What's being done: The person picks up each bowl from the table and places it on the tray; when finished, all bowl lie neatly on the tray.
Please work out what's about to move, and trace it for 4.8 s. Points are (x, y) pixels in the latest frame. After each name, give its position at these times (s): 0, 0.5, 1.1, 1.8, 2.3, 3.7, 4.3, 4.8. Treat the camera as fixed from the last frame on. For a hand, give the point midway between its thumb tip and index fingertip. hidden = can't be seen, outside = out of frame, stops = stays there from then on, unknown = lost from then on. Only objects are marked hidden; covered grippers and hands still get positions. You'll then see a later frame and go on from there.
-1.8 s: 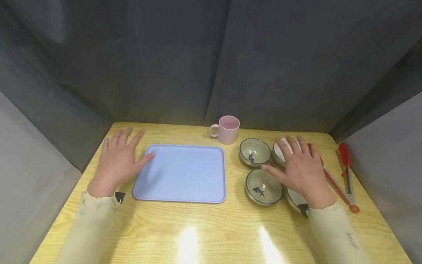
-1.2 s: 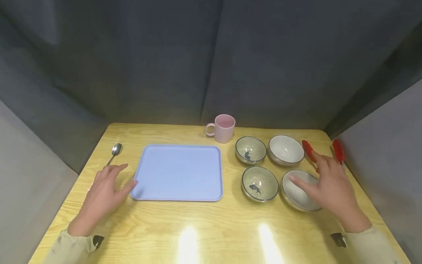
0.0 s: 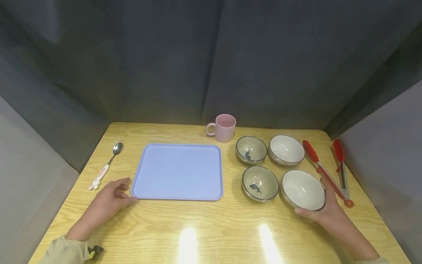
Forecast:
white bowl with dark rim: (303, 191) (303, 191) (303, 191) (305, 192) (308, 184) (285, 160) (264, 150) (248, 145)
right hand: (314, 189) (313, 190) (311, 190) (312, 191) (316, 183) (294, 160) (273, 150) (256, 145)

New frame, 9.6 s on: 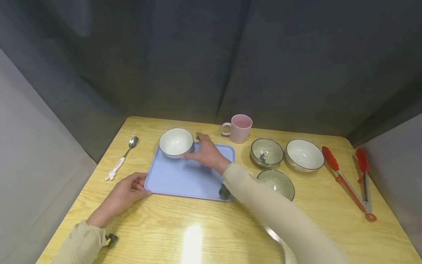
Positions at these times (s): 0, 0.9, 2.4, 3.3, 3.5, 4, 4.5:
right hand: (196, 144) (209, 157) (264, 164) (303, 163) (307, 163) (315, 159) (318, 157)

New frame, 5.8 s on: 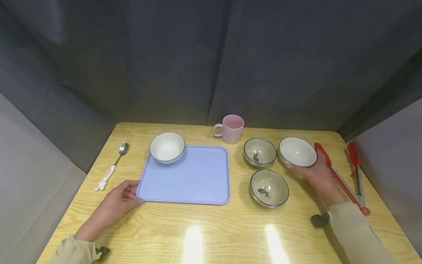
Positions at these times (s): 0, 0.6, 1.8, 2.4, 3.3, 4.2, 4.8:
white bowl with dark rim: (297, 153) (298, 153) (300, 154) (300, 152) (293, 146) (277, 144) (264, 141)
right hand: (307, 153) (306, 153) (309, 153) (307, 152) (301, 146) (286, 144) (274, 142)

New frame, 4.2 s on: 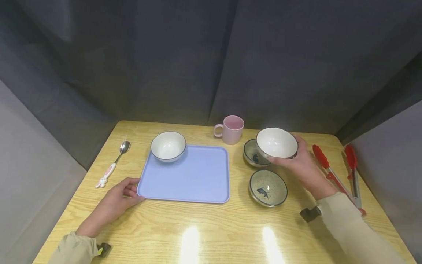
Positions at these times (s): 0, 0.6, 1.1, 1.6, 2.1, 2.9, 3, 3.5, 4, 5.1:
white bowl with dark rim: (277, 144) (264, 142) (252, 142) (241, 142) (228, 145) (213, 151) (212, 150) (208, 151) (204, 150) (205, 149)
right hand: (285, 145) (274, 143) (264, 143) (252, 142) (239, 145) (223, 150) (222, 150) (218, 150) stops

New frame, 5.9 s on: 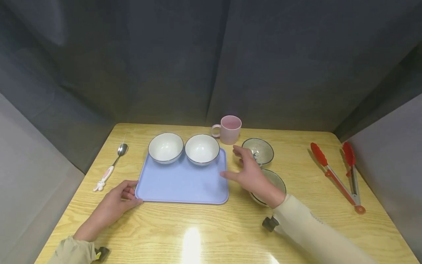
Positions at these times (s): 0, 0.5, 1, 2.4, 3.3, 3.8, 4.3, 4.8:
right hand: (234, 158) (257, 164) (275, 174) (277, 188) (275, 188) (275, 189) (274, 189) (271, 188)

